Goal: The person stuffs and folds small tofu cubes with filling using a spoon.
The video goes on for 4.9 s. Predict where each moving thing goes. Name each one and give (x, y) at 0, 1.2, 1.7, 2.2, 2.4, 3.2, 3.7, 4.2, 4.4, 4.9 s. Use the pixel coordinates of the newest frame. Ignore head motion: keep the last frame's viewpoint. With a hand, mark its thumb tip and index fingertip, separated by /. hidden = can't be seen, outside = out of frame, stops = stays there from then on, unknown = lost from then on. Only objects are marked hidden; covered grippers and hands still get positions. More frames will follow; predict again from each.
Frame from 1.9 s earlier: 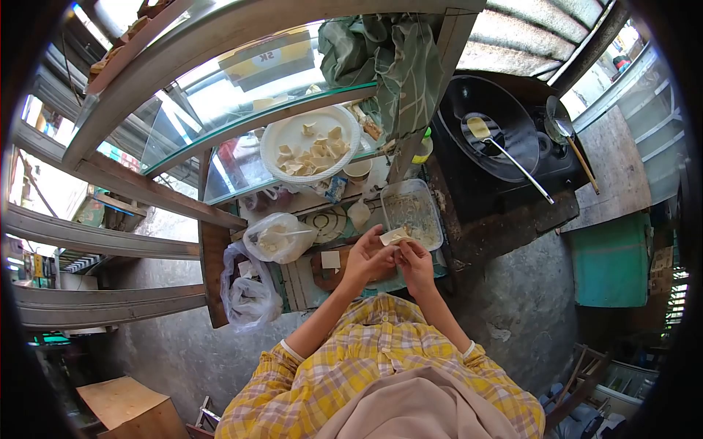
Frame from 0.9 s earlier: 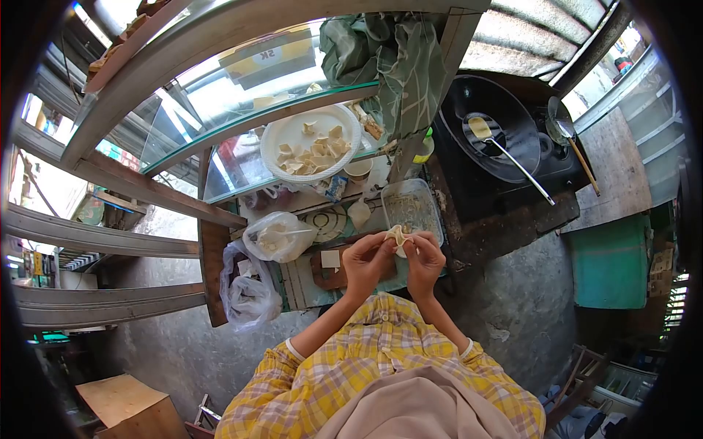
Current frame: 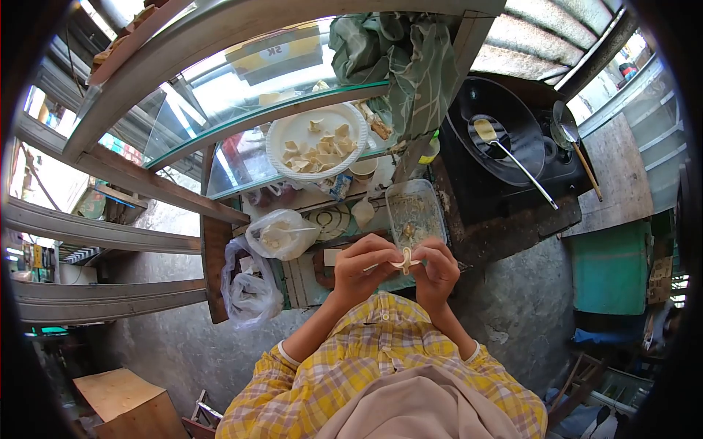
small filled dumpling wrapper: (406, 261) (319, 214) (306, 135) hidden hidden hidden hidden hidden hidden hidden
small square dumpling wrapper: (332, 257) (332, 257) (332, 257) (332, 257) (332, 257) (335, 257) (350, 262) (391, 278) stops
small metal spoon: hidden hidden hidden (407, 248) (407, 248) (407, 248) (419, 243) (421, 244) (427, 247) (436, 250)
left hand: (399, 266)/(400, 254) (322, 232)/(312, 212) (307, 240)/(302, 229) (316, 247)/(315, 239) (326, 255)/(321, 247) (338, 264)/(328, 251) (353, 265)/(353, 246) (386, 281)/(397, 255) stops
right hand: (406, 260)/(410, 255) (328, 216)/(326, 206) (310, 133)/(309, 129) (359, 148)/(360, 148) (401, 196)/(401, 192) (425, 230)/(425, 230) (423, 240)/(423, 241) (426, 243)/(423, 244) (436, 242)/(430, 246) (461, 254)/(454, 254)

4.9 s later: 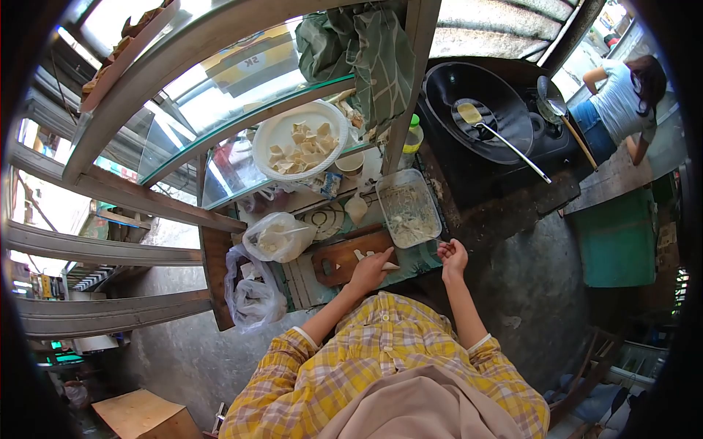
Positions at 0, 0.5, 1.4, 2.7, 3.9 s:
small square dumpling wrapper: (390, 266) (386, 230) (394, 220) (372, 227) (394, 239)
small metal spoon: (431, 237) (428, 225) (431, 221) (432, 222) (383, 208)
left hand: (386, 270)/(392, 247) (379, 228)/(386, 225) (380, 221)/(392, 216) (358, 226)/(371, 225) (379, 239)/(385, 233)
right hand: (457, 239)/(450, 240) (482, 230)/(467, 228) (486, 234)/(471, 234) (475, 242)/(469, 242) (396, 249)/(396, 235)

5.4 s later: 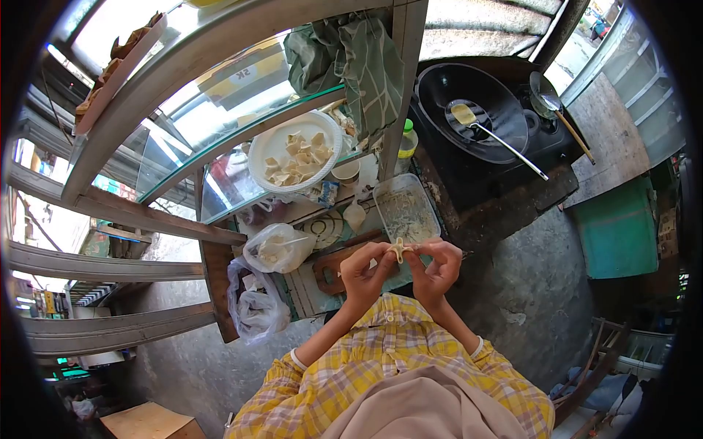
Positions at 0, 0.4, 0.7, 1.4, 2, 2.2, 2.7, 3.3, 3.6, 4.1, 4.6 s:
small square dumpling wrapper: (399, 250) (399, 258) (382, 259) (302, 201) (273, 146) hidden hidden hidden hidden hidden hidden
left hand: (390, 255)/(390, 247) (393, 260)/(391, 250) (377, 262)/(374, 251) (294, 229)/(286, 215) (260, 259)/(262, 253) (254, 240)/(256, 238) (241, 149)/(241, 147) (220, 168)/(218, 165) (227, 171)/(218, 168) (231, 169)/(222, 157) (226, 167)/(220, 160)
right hand: (407, 254)/(431, 245) (405, 259)/(434, 263) (387, 260)/(420, 261) (312, 196)/(318, 183) (272, 146)/(270, 139) (275, 145)/(272, 138) (266, 164)/(265, 158) (242, 152)/(241, 147) (236, 158)/(233, 152) (230, 164)/(225, 150) (231, 153)/(233, 151)

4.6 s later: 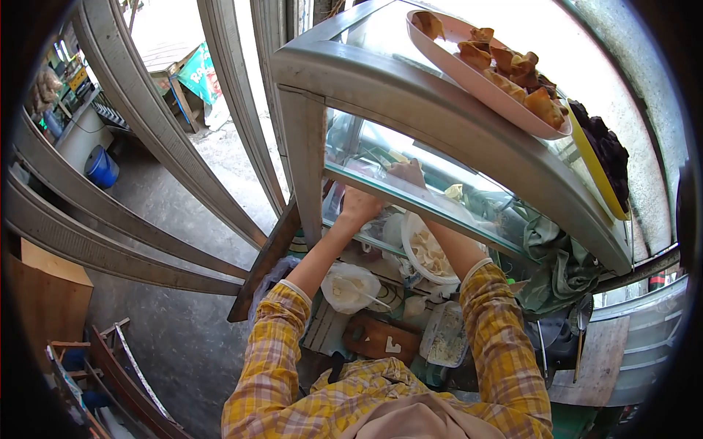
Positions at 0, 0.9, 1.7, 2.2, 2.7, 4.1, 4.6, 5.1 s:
large pale wrapper sheet: hidden hidden hidden hidden hidden hidden (383, 231) (396, 349)
left hand: (381, 195)/(382, 183) (383, 192)/(380, 183) (382, 189)/(379, 180) (383, 192)/(382, 180) (386, 194)/(381, 178) (372, 185)/(377, 187) (363, 221)/(378, 220) (378, 343)/(385, 331)
right hand: (389, 183)/(391, 182) (392, 178)/(395, 180) (388, 177)/(390, 175) (383, 185)/(390, 172) (385, 182)/(391, 175) (399, 186)/(404, 177) (388, 257)/(394, 255) (430, 349)/(421, 331)

